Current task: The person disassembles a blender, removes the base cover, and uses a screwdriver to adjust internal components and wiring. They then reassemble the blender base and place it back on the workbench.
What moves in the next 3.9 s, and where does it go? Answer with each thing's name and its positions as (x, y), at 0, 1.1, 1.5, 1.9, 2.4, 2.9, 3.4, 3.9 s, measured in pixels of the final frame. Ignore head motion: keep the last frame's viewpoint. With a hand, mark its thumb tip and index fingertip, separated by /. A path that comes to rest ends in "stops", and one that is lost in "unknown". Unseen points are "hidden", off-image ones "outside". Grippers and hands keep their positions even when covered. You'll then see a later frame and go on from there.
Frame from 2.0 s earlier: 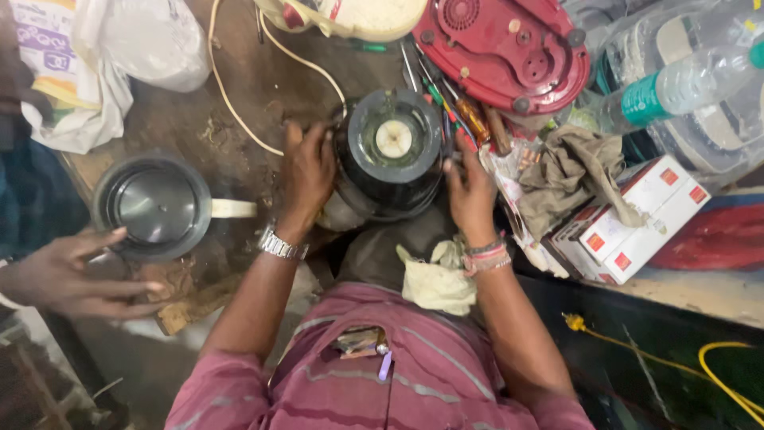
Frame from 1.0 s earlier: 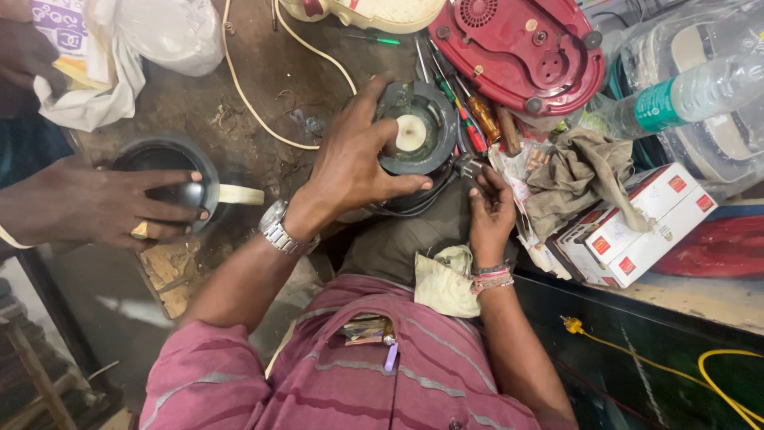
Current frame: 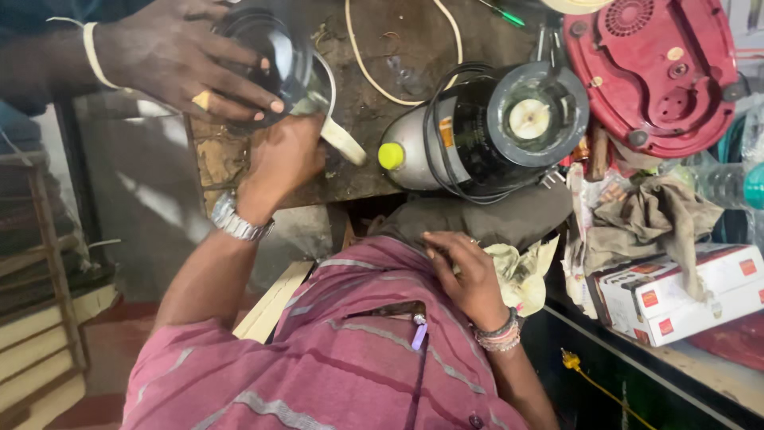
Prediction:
steel blender jar with cream handle: (301, 96) (478, 218) (507, 232) (520, 233) (512, 234) (511, 237) (499, 231) (397, 118)
left hand: (317, 141)/(318, 127) (426, 217)/(451, 188) (472, 255)/(493, 224) (482, 257)/(503, 220) (477, 255)/(500, 225) (481, 250)/(499, 221) (455, 254)/(471, 215) (387, 181)/(390, 164)
right hand: (431, 253)/(429, 237) (467, 237)/(531, 186) (482, 245)/(552, 204) (485, 245)/(560, 202) (483, 247)/(557, 201) (476, 244)/(556, 200) (475, 242)/(555, 196) (406, 251)/(450, 188)

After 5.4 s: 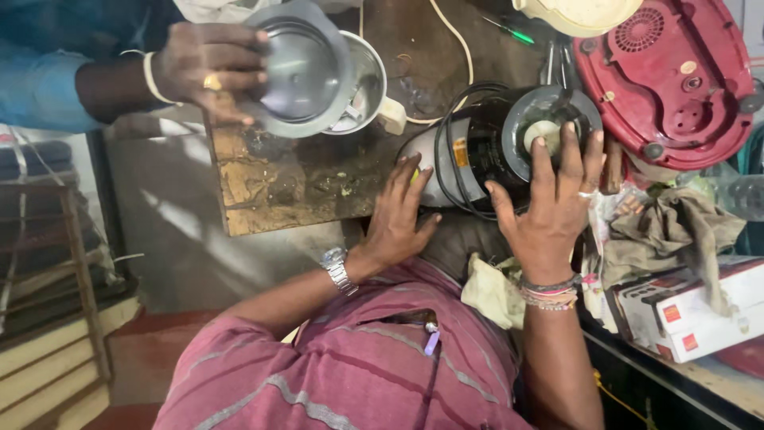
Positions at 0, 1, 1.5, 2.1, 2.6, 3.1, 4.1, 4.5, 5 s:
steel blender jar with cream handle: (356, 86) (356, 86) (356, 86) (356, 86) (356, 86) (314, 114) (463, 126) (558, 133) (542, 159)
dark round jar lid: (295, 69) (295, 69) (295, 69) (295, 69) (295, 69) (309, 109) (467, 107) (580, 105) (568, 116)
black blender base with yellow-green knob: (501, 149) (488, 169) (495, 162) (482, 163) (484, 176) (475, 176) (459, 192) (467, 198) (467, 198)
left hand: (437, 216)/(427, 162) (406, 221)/(384, 180) (385, 176)/(379, 170) (397, 170)/(383, 152) (426, 136)/(365, 59) (295, 128)/(237, 95) unknown
right hand: (488, 178)/(538, 131) (503, 215)/(569, 166) (507, 205)/(557, 159) (504, 216)/(548, 164) (496, 218)/(590, 152) (476, 221)/(576, 175) (481, 217)/(561, 170) (531, 235)/(608, 186) (564, 221)/(589, 190)

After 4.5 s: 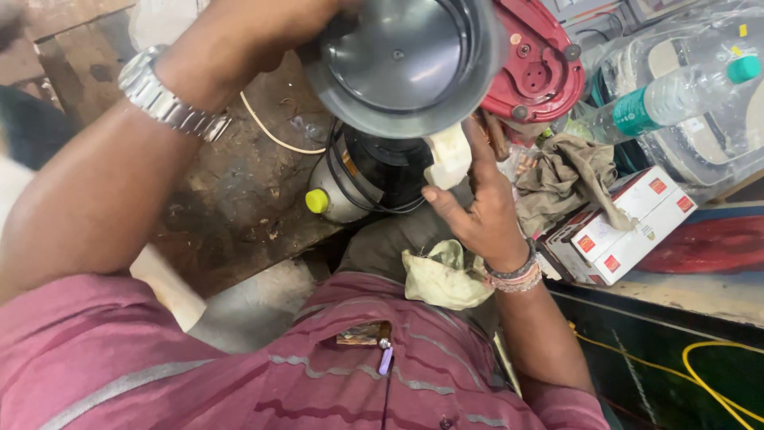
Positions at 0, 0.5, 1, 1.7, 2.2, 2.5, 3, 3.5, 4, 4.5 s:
steel blender jar with cream handle: (400, 84) (390, 108) (392, 112) (415, 115) (412, 107) (404, 114) (112, 121) (38, 122) (36, 78) (36, 78)
dark round jar lid: (400, 50) (391, 61) (404, 60) (422, 92) (418, 81) (408, 95) (75, 99) outside outside outside
black blender base with yellow-green knob: (370, 171) (370, 171) (370, 171) (370, 171) (365, 181) (336, 181) (178, 205) (165, 160) (149, 153) (149, 153)
left hand: outside/(344, 26) (351, 14)/(346, 49) (350, 37)/(337, 52) (380, 53)/(395, 7) (345, 72)/(361, 54) (324, 121)/(339, 98) (86, 112)/(105, 104) (51, 178)/(55, 159) (267, 177)/(276, 142) (314, 23)/(288, 14)
right hand: (428, 188)/(473, 122) (454, 167)/(465, 133) (417, 191)/(447, 165) (467, 163)/(474, 133) (407, 197)/(429, 149) (389, 209)/(393, 177) (204, 223)/(229, 123) (229, 212)/(214, 126) (316, 238)/(310, 172) (386, 156)/(395, 128)

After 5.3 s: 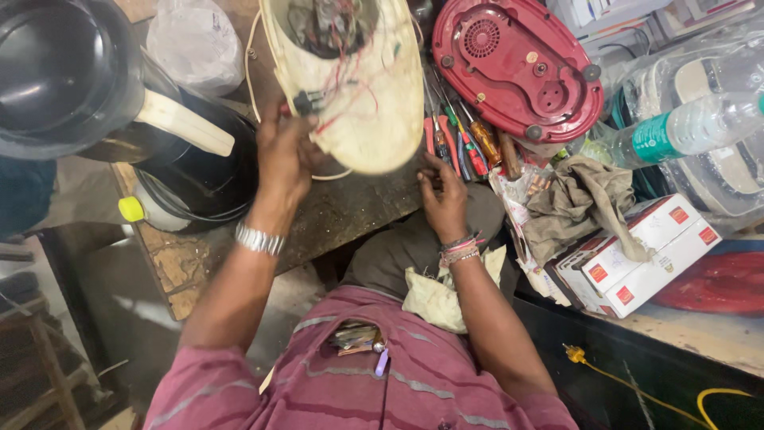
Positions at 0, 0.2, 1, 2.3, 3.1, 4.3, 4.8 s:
cream blender housing with motor and wires: (346, 66) (361, 100) (379, 144) (372, 88) (386, 83) (379, 89) (412, 98)
red oval base cover: (516, 68) (516, 68) (516, 68) (516, 68) (516, 68) (519, 68) (539, 113)
left hand: (311, 122)/(295, 89) (318, 170)/(311, 134) (301, 131)/(302, 107) (270, 76)/(282, 59) (319, 8)/outside (339, 7)/(337, 6) (346, 15)/(347, 4)
right hand: (422, 174)/(428, 154) (429, 175)/(436, 157) (455, 222)/(465, 189) (416, 180)/(426, 147) (449, 118)/(443, 92) (576, 107)/(588, 99) (594, 175)/(599, 171)

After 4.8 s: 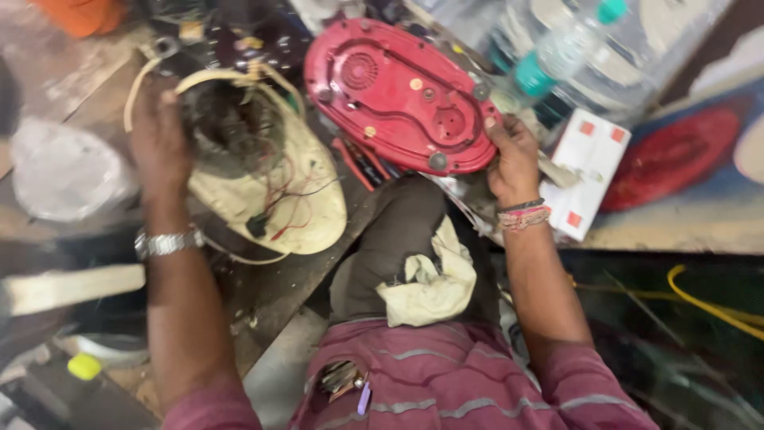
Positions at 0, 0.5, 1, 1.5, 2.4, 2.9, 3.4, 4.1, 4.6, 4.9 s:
cream blender housing with motor and wires: (263, 161) (254, 163) (254, 163) (248, 160) (239, 160) (230, 164) (231, 162) (247, 164) (254, 169) (256, 170)
red oval base cover: (403, 98) (588, 82) (470, 27) (433, 41) (393, 7) stops
small dark-handled brush: hidden hidden hidden hidden hidden hidden hidden (364, 57) (215, 150) (222, 98)
left hand: (170, 93)/(167, 78) (162, 89)/(164, 80) (158, 93)/(164, 88) (154, 96)/(140, 72) (146, 102)/(149, 92) (140, 100)/(145, 98) (142, 96)/(143, 88) (162, 80)/(177, 63) (182, 71)/(196, 66) (179, 71)/(193, 62)
right hand: (492, 118)/(496, 111) (666, 115)/(647, 78) (534, 21)/(523, 7) (479, 38)/(474, 35) (292, 88)/(291, 81) (285, 86)/(282, 76) (285, 83)/(282, 76) (370, 66)/(370, 53) (225, 173)/(209, 151) (216, 117)/(211, 99)

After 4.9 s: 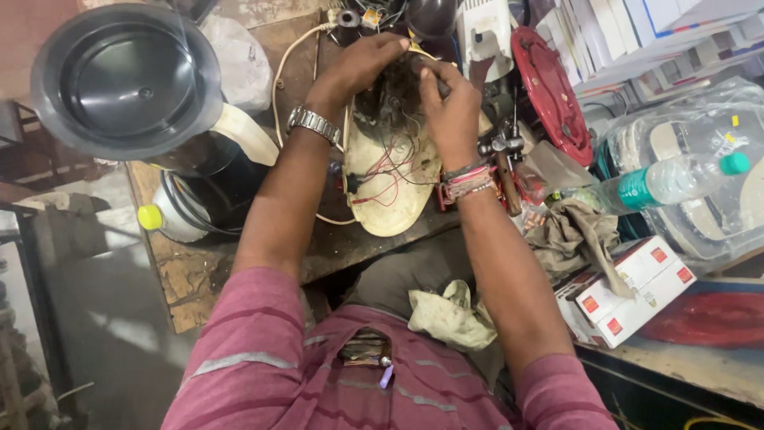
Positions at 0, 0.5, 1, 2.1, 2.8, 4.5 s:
small dark-handled brush: (423, 76) (395, 78) (446, 111) (418, 146) (436, 199) (423, 230)
left hand: (402, 44)/(404, 46) (402, 45)/(403, 45) (401, 43)/(403, 41) (400, 48)/(390, 56) (375, 68)/(375, 68) (378, 66)/(364, 80)
right hand: (411, 86)/(412, 73) (387, 95)/(391, 84) (454, 142)/(450, 117) (419, 147)/(420, 138) (447, 234)/(448, 216) (435, 250)/(436, 226)

